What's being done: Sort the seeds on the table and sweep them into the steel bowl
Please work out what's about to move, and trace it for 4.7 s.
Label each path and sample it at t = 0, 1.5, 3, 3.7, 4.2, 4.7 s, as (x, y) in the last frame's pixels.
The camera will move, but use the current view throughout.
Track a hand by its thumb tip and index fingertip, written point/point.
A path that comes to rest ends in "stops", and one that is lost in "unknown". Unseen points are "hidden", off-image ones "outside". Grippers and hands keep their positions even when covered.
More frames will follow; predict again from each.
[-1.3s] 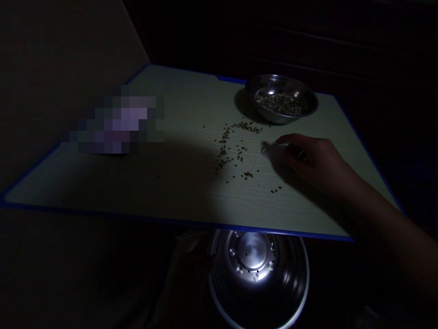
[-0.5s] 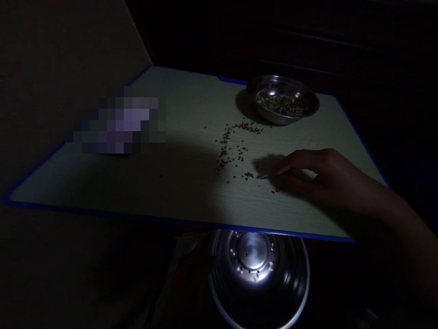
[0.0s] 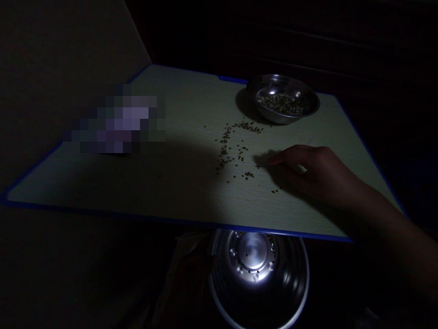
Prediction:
clear plastic triangle ruler: (267, 164) (270, 155) (260, 156) (263, 165) stops
left hand: (215, 255)/(217, 252) (215, 254)/(216, 255) (214, 247)/(215, 240) (218, 251)/(221, 243) (218, 249)/(222, 240) (219, 251)/(222, 245)
right hand: (281, 170)/(267, 164) (281, 165)/(268, 158) (270, 159)/(257, 152) (281, 169)/(264, 163) (275, 174)/(260, 168) (277, 173)/(262, 168)

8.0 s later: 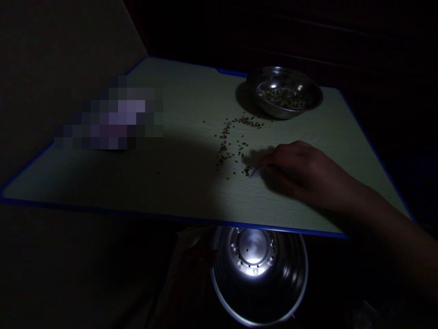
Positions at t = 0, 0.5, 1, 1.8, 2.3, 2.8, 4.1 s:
clear plastic triangle ruler: (260, 168) (266, 149) (259, 161) (260, 159) (263, 147) (257, 156) (257, 158)
right hand: (276, 175)/(256, 167) (280, 157)/(267, 149) (273, 166)/(259, 157) (273, 164)/(259, 155) (282, 150)/(268, 143) (271, 165)/(257, 156) (271, 167)/(256, 160)

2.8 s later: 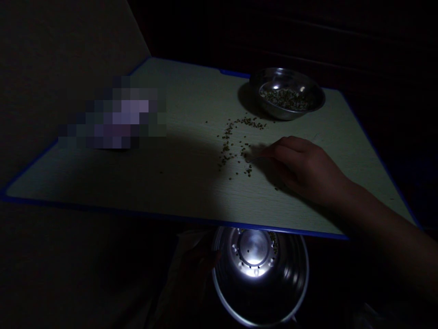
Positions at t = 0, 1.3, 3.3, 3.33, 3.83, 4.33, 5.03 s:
clear plastic triangle ruler: (259, 156) (259, 158) (263, 162) (263, 162) (262, 166) (256, 166) (254, 154)
right hand: (273, 166)/(260, 157) (273, 167)/(258, 160) (276, 170)/(262, 162) (275, 170)/(262, 162) (275, 175)/(259, 166) (267, 173)/(254, 165) (271, 164)/(254, 153)

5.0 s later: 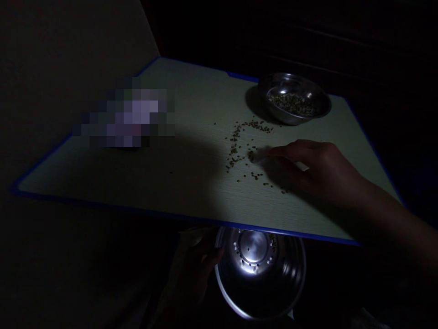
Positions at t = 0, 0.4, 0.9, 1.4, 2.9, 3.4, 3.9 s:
clear plastic triangle ruler: (262, 157) (260, 159) (255, 159) (264, 155) (272, 142) (279, 163) (310, 136)
right hand: (279, 168)/(262, 157) (275, 163)/(257, 159) (270, 162)/(253, 155) (276, 154)/(262, 150) (281, 145)/(274, 140) (276, 146)/(272, 143) (307, 136)/(307, 134)

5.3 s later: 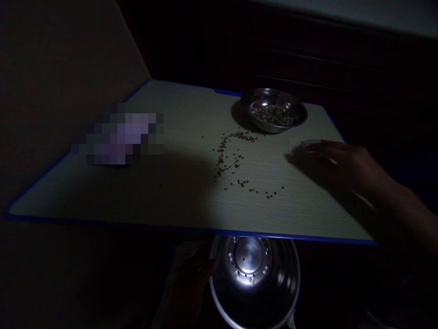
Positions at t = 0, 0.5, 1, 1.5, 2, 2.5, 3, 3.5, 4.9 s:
clear plastic protractor: (309, 144) (312, 135) (294, 143) (268, 155) (242, 173) (243, 176) (258, 184) (239, 178) (238, 184)
left hand: (217, 257)/(218, 243) (219, 256)/(220, 244) (216, 257)/(218, 247) (215, 255)/(215, 243) (213, 258)/(213, 248) (212, 258)/(214, 248) (212, 259)/(214, 250) (211, 257)/(213, 252) (213, 257)/(216, 249)
right hand: (316, 161)/(305, 155) (318, 140)/(314, 136) (297, 147)/(294, 143) (285, 164)/(272, 154) (254, 185)/(239, 177) (260, 186)/(238, 176) (277, 196)/(253, 190) (256, 189)/(233, 179) (256, 195)/(238, 185)

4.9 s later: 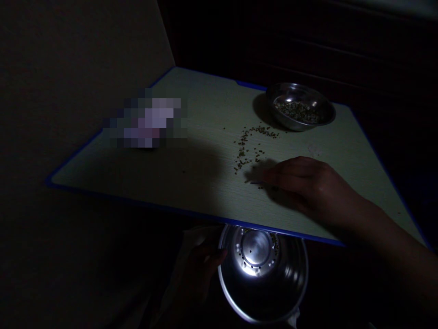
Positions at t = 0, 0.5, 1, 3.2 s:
clear plastic protractor: (259, 177) (257, 170) (263, 181) (276, 216)
large deep steel bowl: (263, 267) (263, 267) (263, 267) (275, 280)
right hand: (277, 190)/(259, 179) (267, 184)/(252, 173) (277, 194)/(253, 191) (286, 217)/(262, 204)

